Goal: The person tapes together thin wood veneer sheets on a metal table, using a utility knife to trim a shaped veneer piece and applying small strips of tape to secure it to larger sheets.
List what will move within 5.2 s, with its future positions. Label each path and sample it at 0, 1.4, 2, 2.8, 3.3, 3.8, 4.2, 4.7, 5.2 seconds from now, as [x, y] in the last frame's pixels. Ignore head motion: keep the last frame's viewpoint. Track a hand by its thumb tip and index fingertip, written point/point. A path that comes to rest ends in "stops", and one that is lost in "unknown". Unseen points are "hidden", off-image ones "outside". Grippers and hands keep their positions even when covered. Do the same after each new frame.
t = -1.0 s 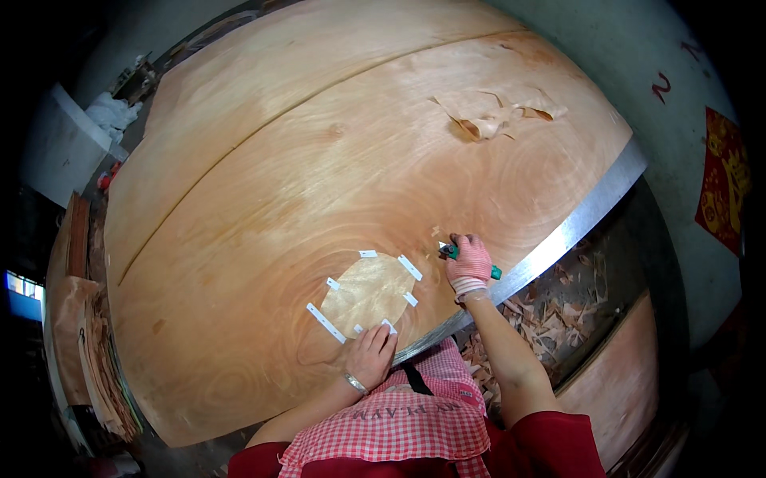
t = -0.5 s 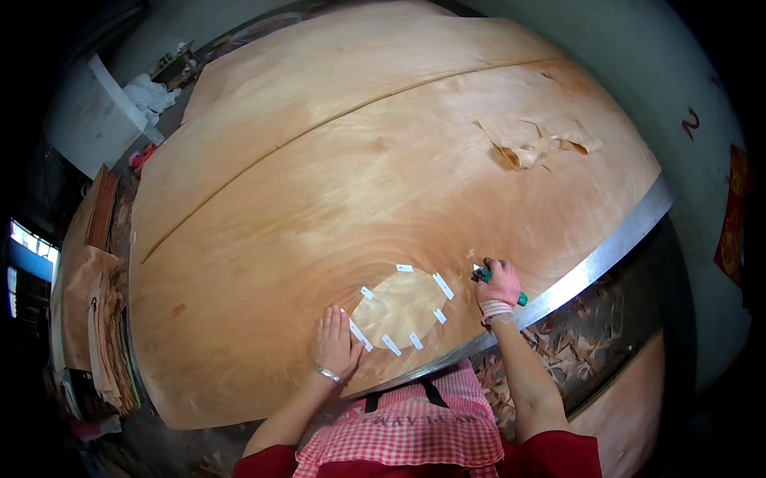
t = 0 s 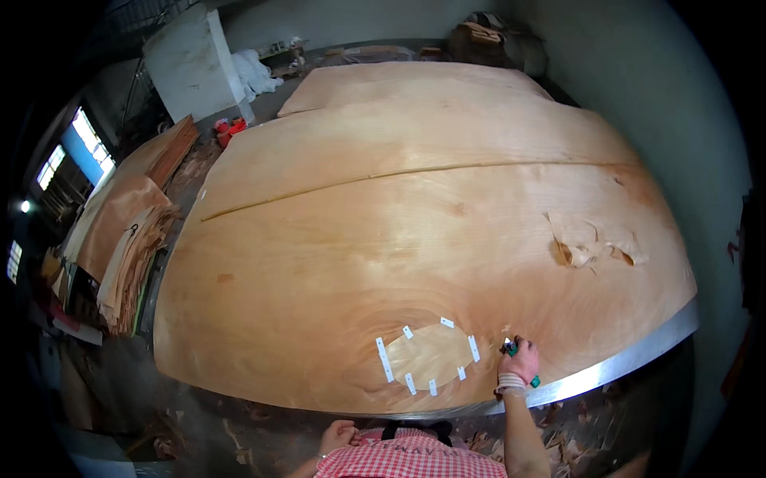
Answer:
green and red utility knife: [521, 362] [577, 340] [577, 333] [550, 452] outside [539, 469] hidden hidden hidden
large patched veneer sheet: [413, 221] [451, 211] [498, 202] [518, 274] [584, 292] [633, 308] [628, 207] stops
veneer scrap with oval cutouts: [595, 246] [595, 246] [595, 246] [595, 246] [595, 246] [594, 375] [604, 370] [531, 256] [451, 237]
left hand: [351, 425]/[350, 421] [355, 242]/[353, 243] [334, 312]/[344, 317] [309, 433]/[320, 429] [395, 445]/[392, 445] [569, 361]/[575, 351] [610, 339]/[611, 338] [510, 145]/[504, 145] [412, 178]/[401, 166]
right hand: [511, 351]/[519, 340] [598, 303]/[585, 313] [591, 298]/[587, 306] [571, 423]/[566, 426] [548, 455]/[545, 453] [546, 450]/[539, 458] [556, 466]/[545, 471] [579, 448]/[573, 448] [577, 316]/[573, 309]

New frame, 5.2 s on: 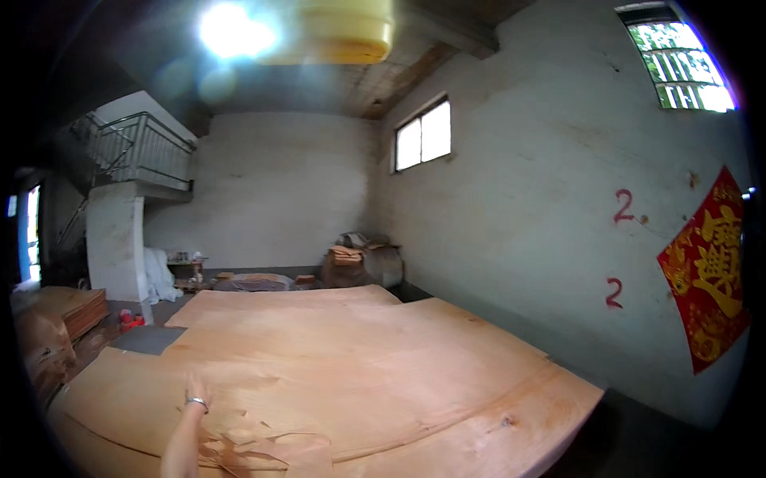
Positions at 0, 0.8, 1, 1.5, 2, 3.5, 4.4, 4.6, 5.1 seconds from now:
veneer scrap with oval cutouts: [251, 440] [218, 434] [218, 434] [218, 434] [218, 434] hidden hidden hidden hidden
tape dispenser with bagged roll and yellow jug: [329, 30] [329, 30] [329, 30] outside outside [178, 378] [251, 398] stops
brownish damp cloth: hidden hidden hidden hidden hidden outside outside outside [393, 460]
left hand: [210, 392]/[204, 382] outside outside unknown
right hand: outside [342, 196]/[338, 206] [356, 77]/[346, 84] outside outside outside [398, 469]/[391, 472] [426, 470]/[424, 468] [326, 465]/[328, 462]

